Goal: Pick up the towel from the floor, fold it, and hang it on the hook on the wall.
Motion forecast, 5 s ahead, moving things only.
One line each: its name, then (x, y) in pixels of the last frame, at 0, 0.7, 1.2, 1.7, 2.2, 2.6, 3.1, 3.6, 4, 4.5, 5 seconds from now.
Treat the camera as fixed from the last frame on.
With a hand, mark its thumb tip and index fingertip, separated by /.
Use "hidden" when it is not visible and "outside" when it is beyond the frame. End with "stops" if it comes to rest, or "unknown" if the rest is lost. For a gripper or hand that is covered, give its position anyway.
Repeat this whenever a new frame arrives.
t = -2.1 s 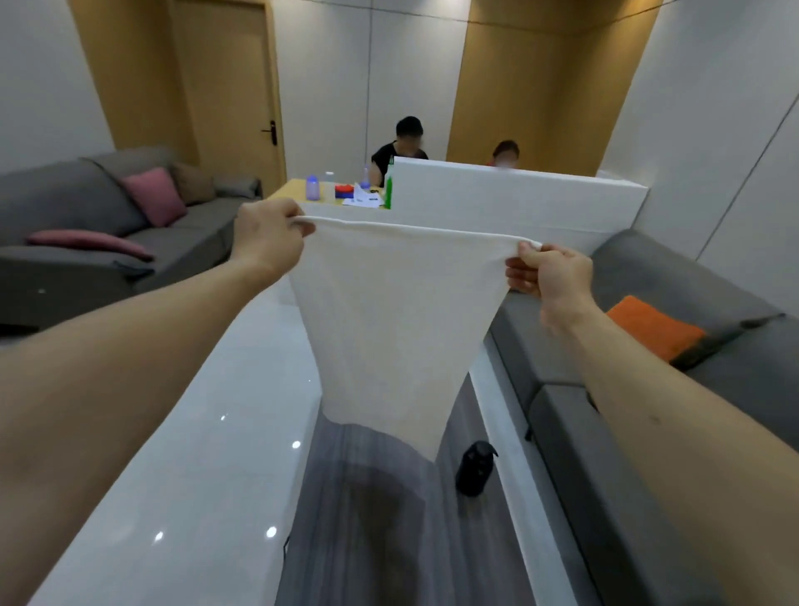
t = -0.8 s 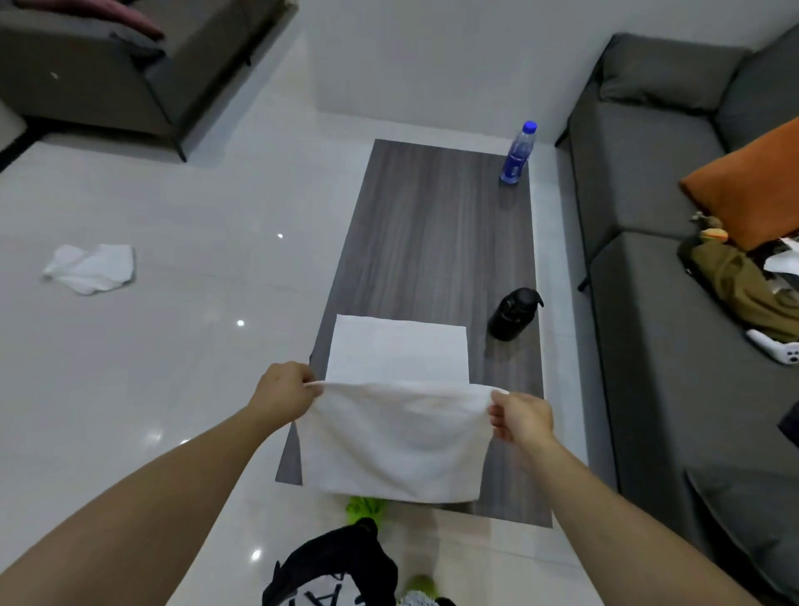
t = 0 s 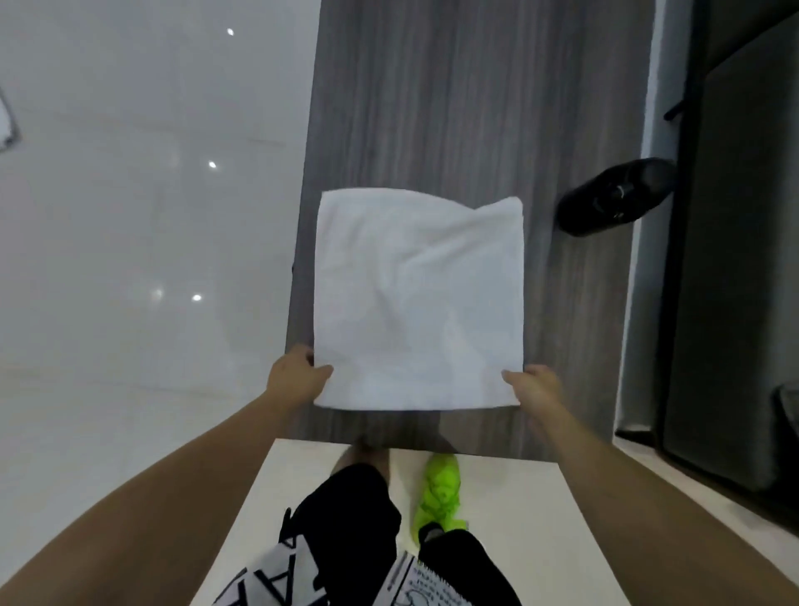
white towel: (419, 302) (450, 384) outside hidden hidden hidden hidden hidden hidden hidden hidden
left hand: (329, 366)/(316, 363) (309, 426)/(304, 427) unknown
right hand: (502, 374)/(507, 376) (592, 420)/(582, 411) unknown

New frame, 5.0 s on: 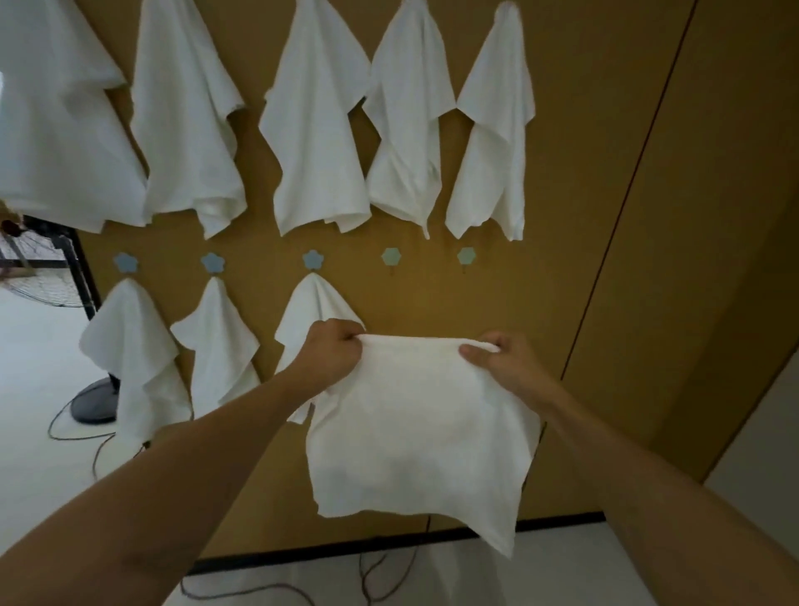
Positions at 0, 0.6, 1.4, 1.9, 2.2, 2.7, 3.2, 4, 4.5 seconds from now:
white towel: (419, 431) (379, 329) (390, 310) (392, 332) (392, 332) (392, 332) hidden hidden hidden
left hand: (346, 340)/(366, 335) (366, 263)/(359, 271) (379, 294)/(382, 302) (369, 373)/(361, 370) (292, 441)/(277, 433) outside unknown
right hand: (460, 347)/(465, 356) (408, 267)/(415, 277) (397, 303)/(392, 314) (388, 399)/(392, 404) (309, 459)/(309, 458) outside unknown

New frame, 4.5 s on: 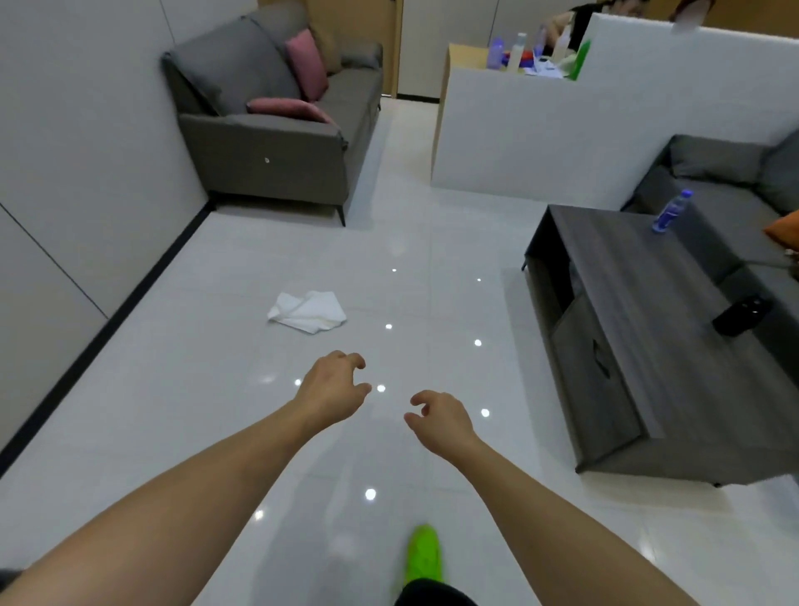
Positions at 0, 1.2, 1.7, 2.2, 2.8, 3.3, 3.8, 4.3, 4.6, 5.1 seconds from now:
white towel: (308, 311) (308, 311) (308, 311) (298, 295) (281, 118) (344, 71) (530, 151) (794, 342) outside outside
left hand: (369, 381)/(361, 362) (264, 235)/(260, 239) (273, 284)/(269, 287) (287, 288)/(283, 292) (280, 110)/(276, 102) (341, 16)/(339, 21) (588, 73)/(602, 74) outside outside outside
right hand: (406, 413)/(412, 400) (299, 240)/(304, 246) (301, 292)/(302, 293) (303, 285)/(298, 289) (277, 96)/(279, 91) (350, 35)/(356, 37) (591, 85)/(596, 90) outside outside outside

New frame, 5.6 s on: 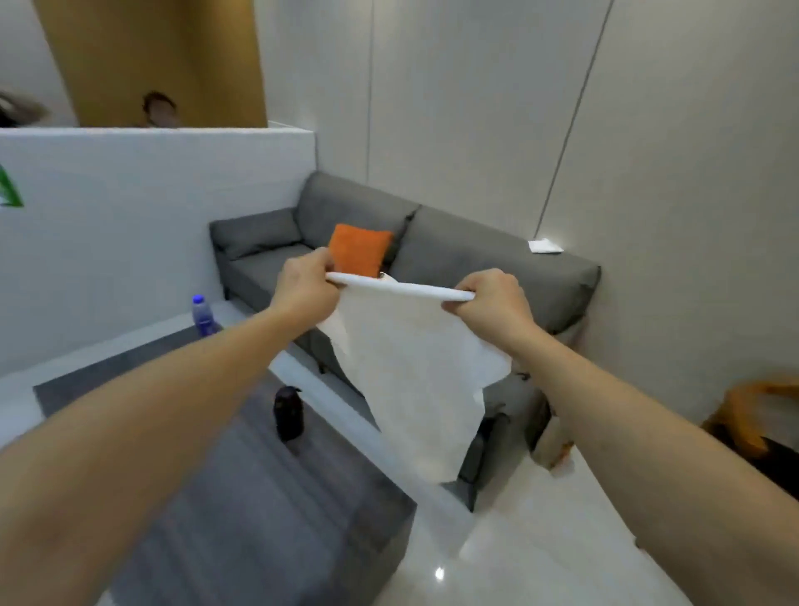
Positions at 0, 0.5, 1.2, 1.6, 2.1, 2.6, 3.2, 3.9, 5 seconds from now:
white towel: (415, 369) (208, 274) (196, 441) (186, 435) (94, 326) (152, 357) (266, 541) (237, 522) (257, 535)
left hand: (328, 285)/(334, 281) (68, 220)/(64, 217) (33, 388)/outside outside outside outside outside (132, 531)/(138, 536) outside
right hand: (446, 305)/(452, 310) (263, 237)/(272, 228) (242, 303)/(253, 304) (218, 271)/(224, 277) (169, 199)/(162, 202) (241, 304)/(221, 301) (370, 515)/(359, 521) (287, 442)/(282, 447) (338, 508)/(339, 510)

